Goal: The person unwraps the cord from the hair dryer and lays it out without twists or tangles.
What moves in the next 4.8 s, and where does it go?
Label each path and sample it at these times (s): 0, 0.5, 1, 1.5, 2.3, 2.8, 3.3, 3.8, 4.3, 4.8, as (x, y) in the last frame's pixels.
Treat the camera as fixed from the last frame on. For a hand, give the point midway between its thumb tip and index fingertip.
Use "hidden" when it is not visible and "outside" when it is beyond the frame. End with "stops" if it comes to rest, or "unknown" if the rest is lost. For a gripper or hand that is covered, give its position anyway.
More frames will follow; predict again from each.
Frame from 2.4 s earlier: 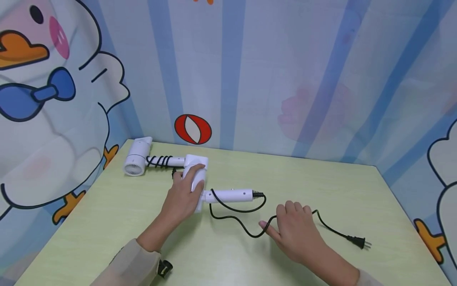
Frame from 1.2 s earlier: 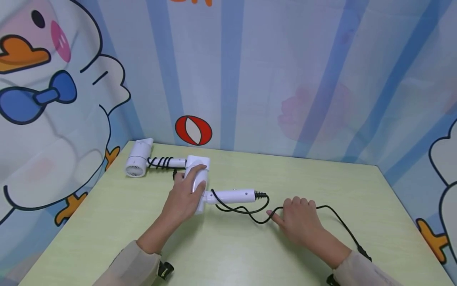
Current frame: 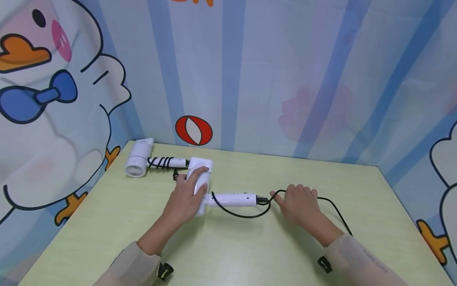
right hand: (277, 194) (276, 188) (275, 183) (275, 179) (273, 179) (271, 181) (272, 185) (272, 195) (271, 205) (269, 210)

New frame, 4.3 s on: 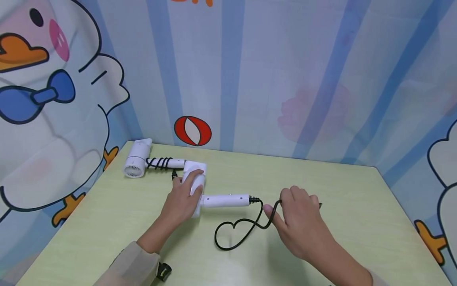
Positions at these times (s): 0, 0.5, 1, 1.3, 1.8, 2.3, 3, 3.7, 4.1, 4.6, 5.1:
white hair dryer with black cord: (206, 201) (205, 201) (204, 201) (204, 201) (203, 201) (200, 200) (192, 199) (178, 198) (173, 198) (171, 200) (179, 205)
left hand: (204, 175) (204, 175) (202, 175) (202, 175) (201, 176) (198, 175) (190, 174) (175, 174) (172, 174) (173, 176) (184, 180)
right hand: (270, 205) (268, 210) (273, 217) (278, 218) (286, 207) (306, 198) (333, 188) (357, 194) (359, 206) (365, 208) (361, 210)

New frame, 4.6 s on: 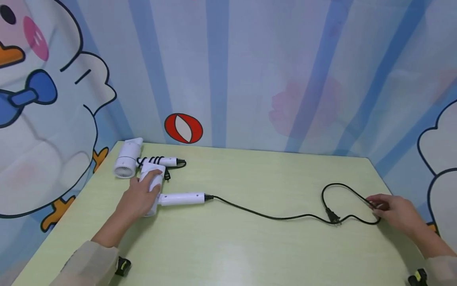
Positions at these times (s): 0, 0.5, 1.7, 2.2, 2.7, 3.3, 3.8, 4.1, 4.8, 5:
white hair dryer with black cord: (164, 199) (172, 204) (208, 186) (209, 185) (209, 184) (213, 181) stops
left hand: (165, 175) (176, 178) (209, 164) (210, 164) (211, 162) (214, 160) (210, 157) (202, 166) (207, 206) (202, 199)
right hand: (358, 200) (354, 202) (352, 181) (353, 175) (354, 171) (352, 171) (345, 165) (322, 172) (270, 216) (269, 219)

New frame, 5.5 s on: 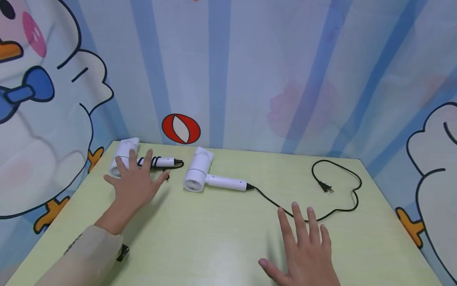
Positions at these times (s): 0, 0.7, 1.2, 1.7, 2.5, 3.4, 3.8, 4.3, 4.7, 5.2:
white hair dryer with black cord: (141, 161) (147, 162) (148, 163) (144, 178) (140, 212) (201, 235) (226, 237) (229, 237) stops
left hand: (165, 160) (150, 151) (149, 152) (146, 163) (145, 193) (199, 210) (220, 209) (224, 206) stops
right hand: (266, 225) (271, 231) (273, 232) (274, 236) (272, 237) (276, 239) (280, 238) (275, 233) (257, 236) (244, 252)

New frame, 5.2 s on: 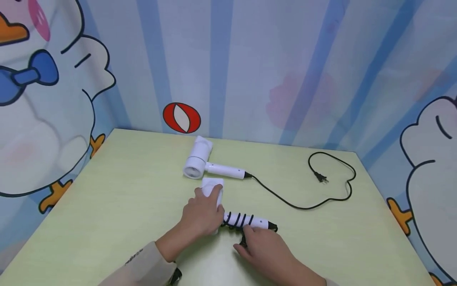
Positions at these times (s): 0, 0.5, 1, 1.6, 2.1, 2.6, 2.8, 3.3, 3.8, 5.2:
white hair dryer with black cord: (227, 218) (226, 218) (218, 215) (210, 218) (212, 222) (214, 221) (214, 221) (213, 219) (214, 218) (206, 204)
left hand: (221, 191) (222, 191) (215, 188) (210, 191) (213, 192) (216, 192) (216, 192) (215, 191) (214, 190) (206, 176)
right hand: (241, 236) (245, 232) (260, 233) (272, 225) (267, 218) (266, 204) (266, 204) (263, 202) (260, 201) (259, 228)

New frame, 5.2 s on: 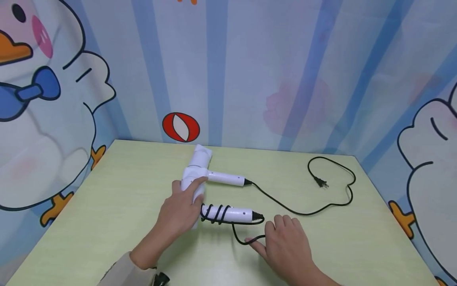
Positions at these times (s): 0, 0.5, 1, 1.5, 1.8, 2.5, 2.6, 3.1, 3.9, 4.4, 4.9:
white hair dryer with black cord: (206, 211) (204, 210) (200, 209) (197, 210) (197, 212) (199, 218) (199, 218) (199, 218) (196, 215) (194, 210) (191, 207)
left hand: (206, 183) (204, 181) (200, 181) (197, 181) (197, 182) (197, 187) (198, 187) (199, 188) (195, 184) (193, 181) (190, 178)
right hand: (259, 234) (263, 233) (269, 219) (273, 211) (272, 207) (267, 188) (267, 187) (268, 183) (266, 189) (266, 205) (266, 222)

